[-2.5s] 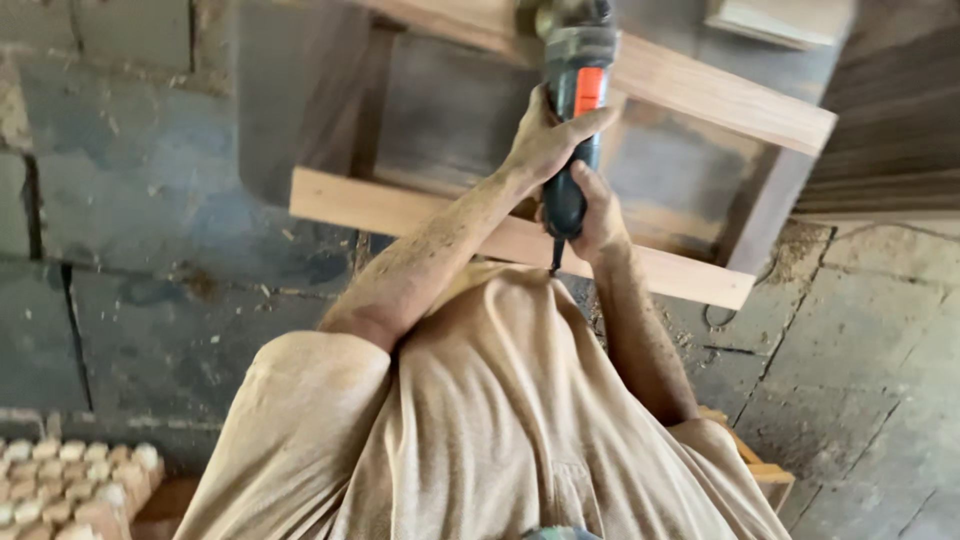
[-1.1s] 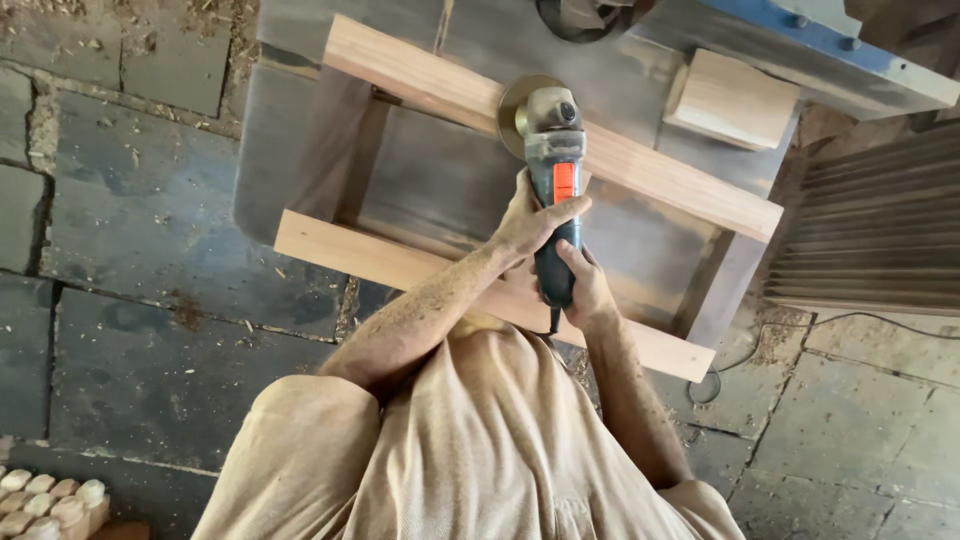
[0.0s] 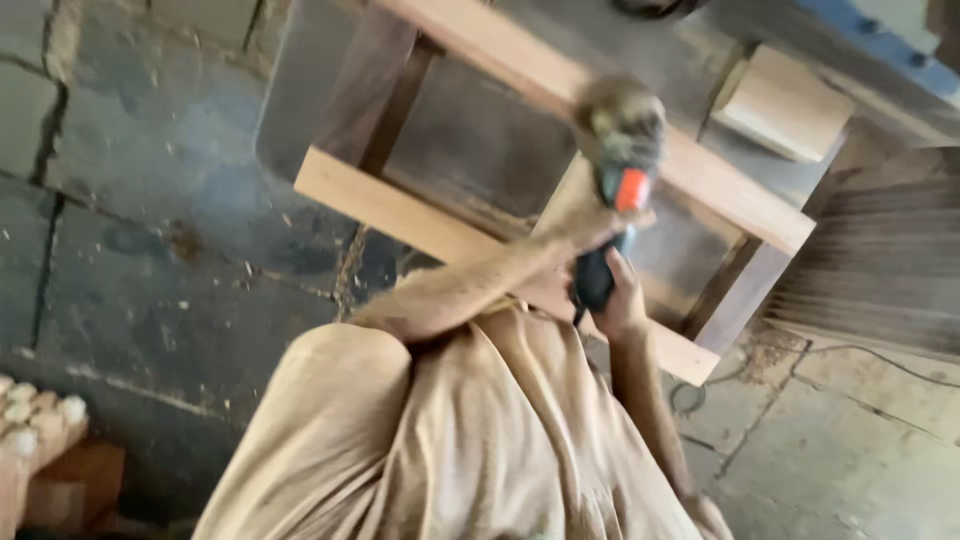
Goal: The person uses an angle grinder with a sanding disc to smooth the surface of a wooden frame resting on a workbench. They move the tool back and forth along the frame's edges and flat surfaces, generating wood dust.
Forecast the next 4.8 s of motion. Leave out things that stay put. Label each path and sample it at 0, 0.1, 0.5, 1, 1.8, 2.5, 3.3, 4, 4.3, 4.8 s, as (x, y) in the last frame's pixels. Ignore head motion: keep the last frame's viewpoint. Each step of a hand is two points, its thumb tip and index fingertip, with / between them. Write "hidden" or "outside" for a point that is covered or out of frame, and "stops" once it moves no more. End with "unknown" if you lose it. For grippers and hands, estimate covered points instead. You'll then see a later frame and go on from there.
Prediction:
angle grinder with orange switch: (622, 189) (566, 150) (487, 99) (578, 149) (680, 219) (742, 262) (469, 97) (572, 189) (622, 215) (681, 249)
left hand: (648, 211)/(621, 164) (597, 167)/(558, 130) (518, 110)/(484, 82) (607, 170)/(572, 130) (706, 246)/(676, 203) (760, 295)/(730, 243) (491, 119)/(472, 96) (594, 211)/(569, 170) (647, 241)/(628, 212) (704, 276)/(679, 234)
right hand: (613, 251)/(588, 249) (574, 217)/(559, 211) (510, 166)/(502, 162) (585, 217)/(570, 215) (670, 279)/(651, 271) (707, 309)/(674, 301) (476, 172)/(475, 169) (567, 253)/(559, 247) (612, 275)/(597, 270) (662, 306)/(644, 294)

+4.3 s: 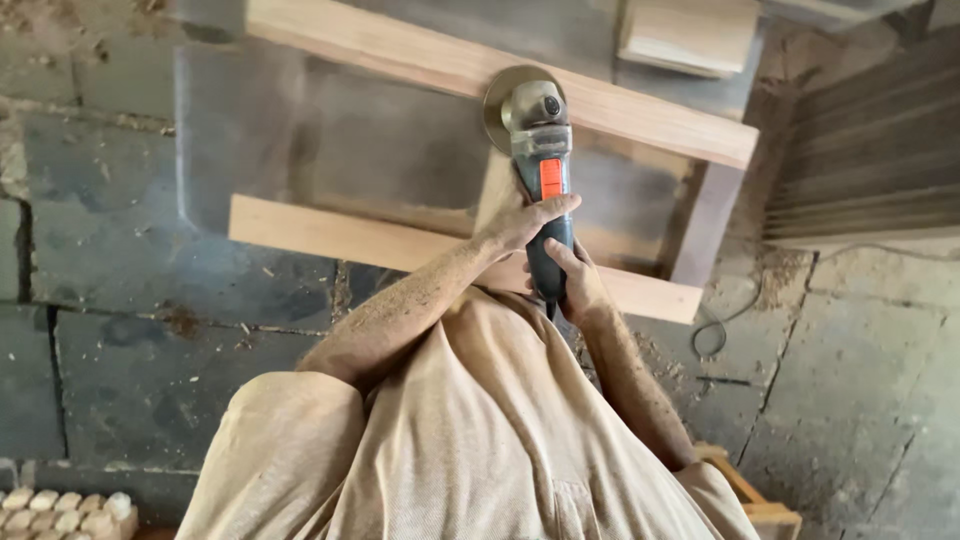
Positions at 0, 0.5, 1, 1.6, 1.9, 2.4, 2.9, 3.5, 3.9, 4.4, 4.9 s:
angle grinder with orange switch: (546, 179) (618, 196) (573, 180) (431, 126) (522, 154) (633, 183) (678, 195) (604, 155) (566, 147) (518, 133) (469, 108)
left hand: (573, 199)/(552, 174) (645, 217)/(614, 181) (588, 195)/(558, 159) (457, 141)/(426, 109) (549, 173)/(521, 138) (660, 210)/(635, 168) (707, 225)/(682, 172) (630, 181)/(606, 142) (592, 169)/(572, 132) (544, 152)/(518, 116) (494, 129)/(470, 96)
right hand: (554, 241)/(542, 240) (615, 258)/(597, 251) (563, 242)/(538, 244) (454, 200)/(447, 192) (531, 224)/(518, 224) (617, 248)/(600, 241) (649, 253)/(620, 253) (592, 221)/(565, 226) (558, 214)/(534, 221) (515, 201)/(495, 212) (474, 181)/(460, 192)

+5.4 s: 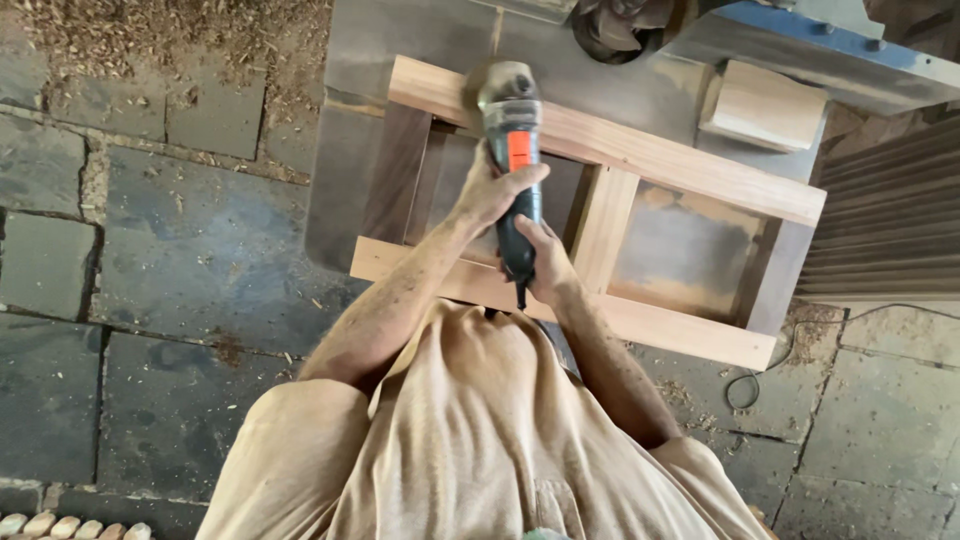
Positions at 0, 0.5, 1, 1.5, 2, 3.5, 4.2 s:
angle grinder with orange switch: (516, 152) (525, 170) (690, 222) (794, 255) (685, 222) (584, 210) (681, 193)
left hand: (540, 170)/(510, 141) (551, 186)/(517, 157) (718, 247)/(693, 209) (821, 283)/(788, 229) (719, 245)/(689, 206) (616, 230)/(581, 189) (713, 217)/(684, 177)
right hand: (522, 218)/(512, 222) (536, 239)/(527, 238) (679, 282)/(658, 276) (759, 303)/(719, 298) (676, 283)/(647, 285) (589, 277)/(573, 270) (670, 256)/(639, 264)

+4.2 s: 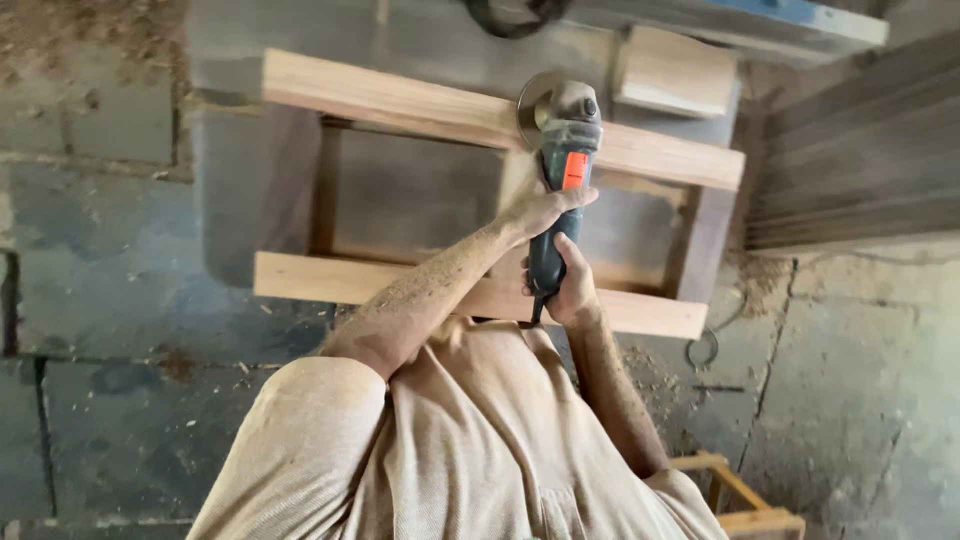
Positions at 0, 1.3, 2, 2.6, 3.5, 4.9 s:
angle grinder with orange switch: (567, 171) (363, 155) (542, 169) (538, 183) (347, 170) (376, 174)
left hand: (593, 193)/(570, 153) (383, 168)/(360, 138) (569, 191)/(555, 157) (558, 209)/(551, 166) (368, 177)/(344, 153) (402, 184)/(371, 153)
right hand: (565, 236)/(538, 245) (391, 223)/(391, 224) (545, 235)/(523, 244) (540, 238)/(512, 245) (371, 234)/(374, 230) (412, 241)/(408, 228)

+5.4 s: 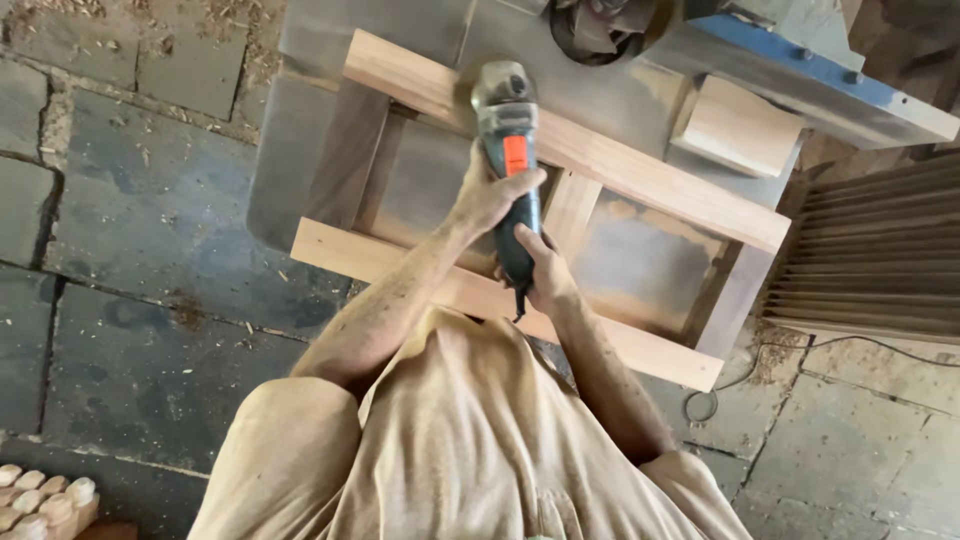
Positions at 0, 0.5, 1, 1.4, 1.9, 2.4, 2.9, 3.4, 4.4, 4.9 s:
angle grinder with orange switch: (511, 156) (608, 210) (696, 252) (791, 283) (713, 258) (627, 209) (515, 158) (475, 122) (690, 217) (761, 240)
left hand: (539, 175)/(506, 137) (635, 232)/(610, 196) (724, 280)/(700, 235) (810, 312)/(783, 261) (741, 284)/(716, 234) (650, 232)/(623, 194) (537, 174)/(509, 143) (497, 139)/(473, 111) (714, 241)/(689, 200) (779, 268)/(755, 224)
right hand: (523, 228)/(511, 225) (605, 278)/(587, 273) (677, 310)/(653, 304) (755, 330)/(717, 322) (687, 313)/(653, 310) (615, 272)/(582, 276) (523, 226)/(505, 233) (483, 195)/(474, 203) (669, 275)/(645, 276) (729, 290)/(694, 286)

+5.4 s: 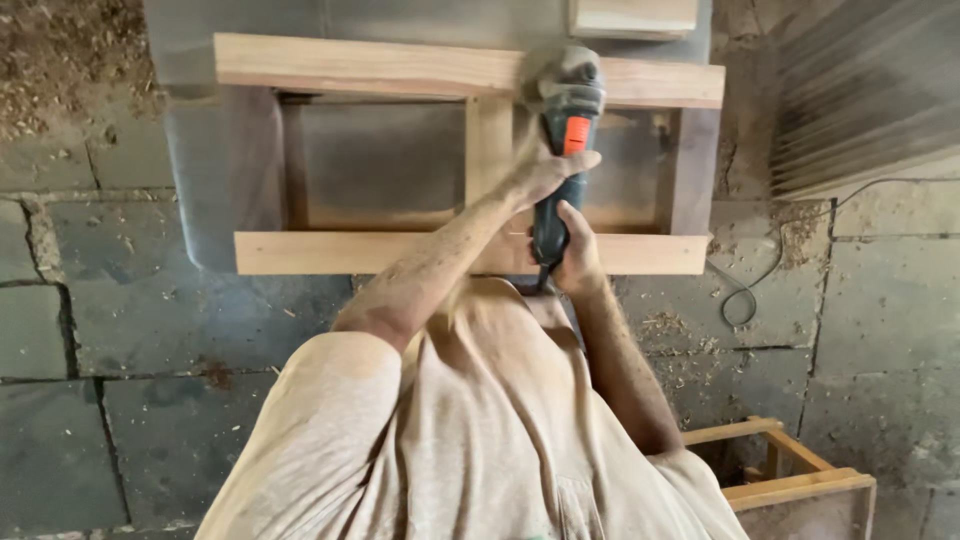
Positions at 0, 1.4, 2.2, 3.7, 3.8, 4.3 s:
angle grinder with orange switch: (570, 137) (497, 234) (502, 272) (524, 341) (525, 345) (469, 175)
left hand: (594, 158)/(567, 118) (519, 252)/(490, 208) (524, 287)/(496, 237) (538, 357)/(514, 288) (540, 360)/(513, 290) (487, 195)/(452, 146)
right hand: (566, 202)/(541, 213) (505, 299)/(493, 301) (509, 331)/(500, 320) (520, 397)/(508, 386) (522, 400)/(513, 385) (477, 251)/(470, 244)

